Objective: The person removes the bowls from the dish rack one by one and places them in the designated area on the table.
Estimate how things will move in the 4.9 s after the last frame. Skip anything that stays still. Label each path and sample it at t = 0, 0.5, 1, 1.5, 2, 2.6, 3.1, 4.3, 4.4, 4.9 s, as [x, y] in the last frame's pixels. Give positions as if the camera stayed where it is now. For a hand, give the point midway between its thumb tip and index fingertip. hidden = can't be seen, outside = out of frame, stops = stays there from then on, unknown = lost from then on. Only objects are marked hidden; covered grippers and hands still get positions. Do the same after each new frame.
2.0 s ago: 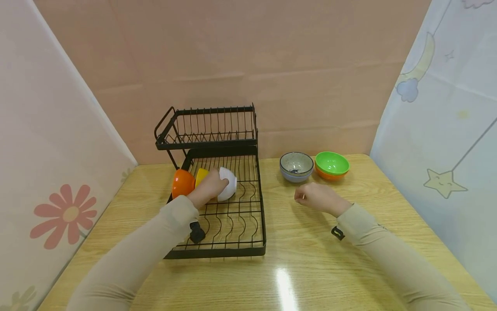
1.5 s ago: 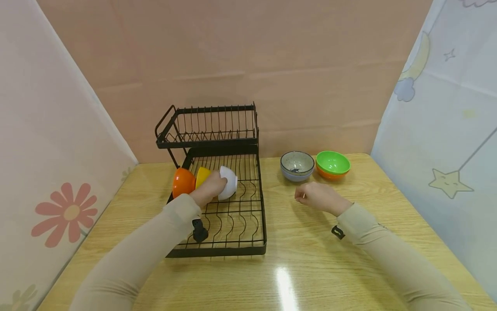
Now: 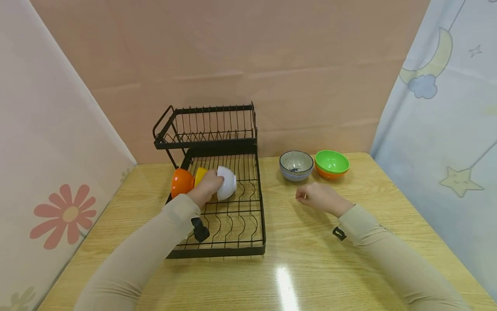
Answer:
white bowl: [226, 183] [229, 181] [231, 175] [242, 179] [260, 175] [271, 182] stops
left hand: [223, 176] [225, 173] [230, 167] [245, 176] [263, 190] [268, 202] stops
right hand: [303, 202] [303, 202] [303, 202] [301, 203] [301, 205] [302, 203] [302, 204] [279, 202] stops

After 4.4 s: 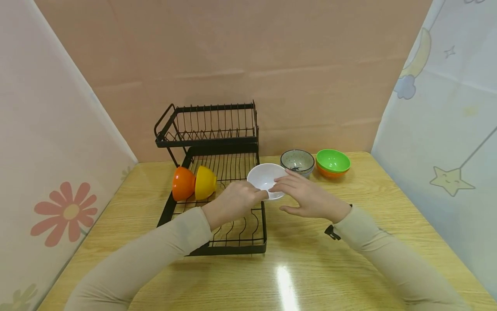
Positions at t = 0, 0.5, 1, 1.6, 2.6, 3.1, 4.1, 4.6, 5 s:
white bowl: [268, 181] [269, 181] [269, 182] [269, 183] [271, 182] [275, 181] [275, 183] [277, 182] [278, 179]
left hand: [267, 201] [268, 201] [268, 201] [268, 202] [269, 201] [271, 190] [247, 221] stops
right hand: [280, 202] [282, 204] [283, 203] [283, 204] [284, 201] [285, 201] [286, 201] [287, 201] [290, 199]

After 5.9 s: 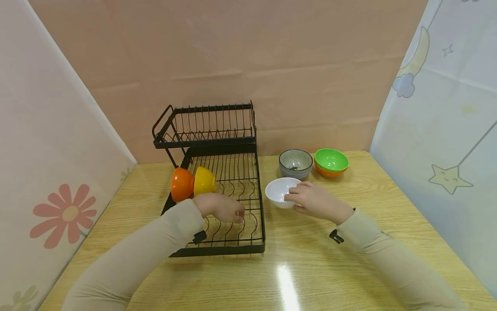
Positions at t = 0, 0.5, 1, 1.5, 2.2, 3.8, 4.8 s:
left hand: [246, 224] [245, 226] [246, 226] [245, 226] [246, 226] [244, 210] [203, 178]
right hand: [296, 206] [297, 209] [297, 214] [297, 215] [293, 208] [323, 195] [319, 195]

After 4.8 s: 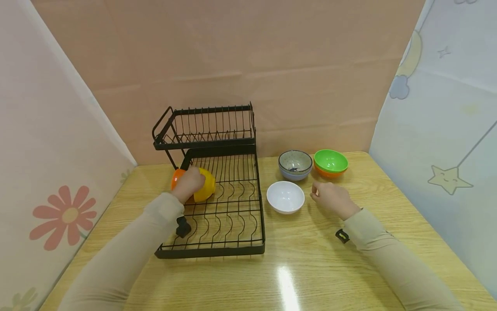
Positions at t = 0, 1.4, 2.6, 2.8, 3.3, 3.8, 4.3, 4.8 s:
yellow bowl: [204, 185] [218, 176] [254, 182] [255, 182] [257, 181] stops
left hand: [202, 179] [220, 170] [256, 202] [257, 202] [259, 201] stops
right hand: [318, 196] [318, 197] [318, 196] [318, 189] [289, 174] [274, 198] stops

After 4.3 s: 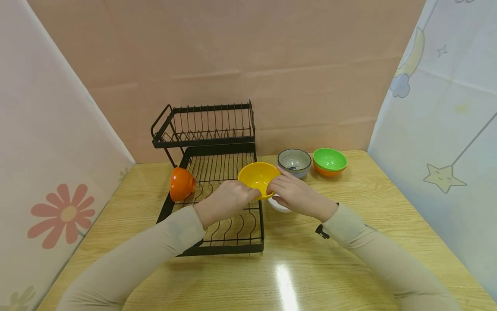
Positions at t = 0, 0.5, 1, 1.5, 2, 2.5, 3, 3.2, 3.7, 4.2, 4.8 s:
yellow bowl: [259, 181] [260, 181] [260, 180] [262, 180] [263, 181] [264, 182] [275, 174] [280, 174] [284, 183] [284, 191] [284, 194]
left hand: [259, 200] [260, 200] [262, 202] [248, 167] [232, 198] [232, 209] stops
right hand: [274, 197] [273, 196] [274, 194] [277, 194] [277, 196] [278, 196] [289, 189] [293, 189] [297, 195] [301, 198] [300, 201]

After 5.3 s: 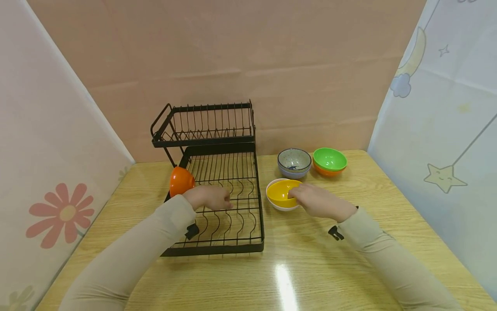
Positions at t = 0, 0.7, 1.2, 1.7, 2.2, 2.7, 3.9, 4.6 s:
left hand: [234, 208] [234, 209] [235, 209] [234, 208] [234, 208] [234, 209] [229, 197] [180, 167]
right hand: [299, 202] [295, 205] [294, 205] [294, 209] [294, 203] [309, 172] [318, 203] [317, 205]

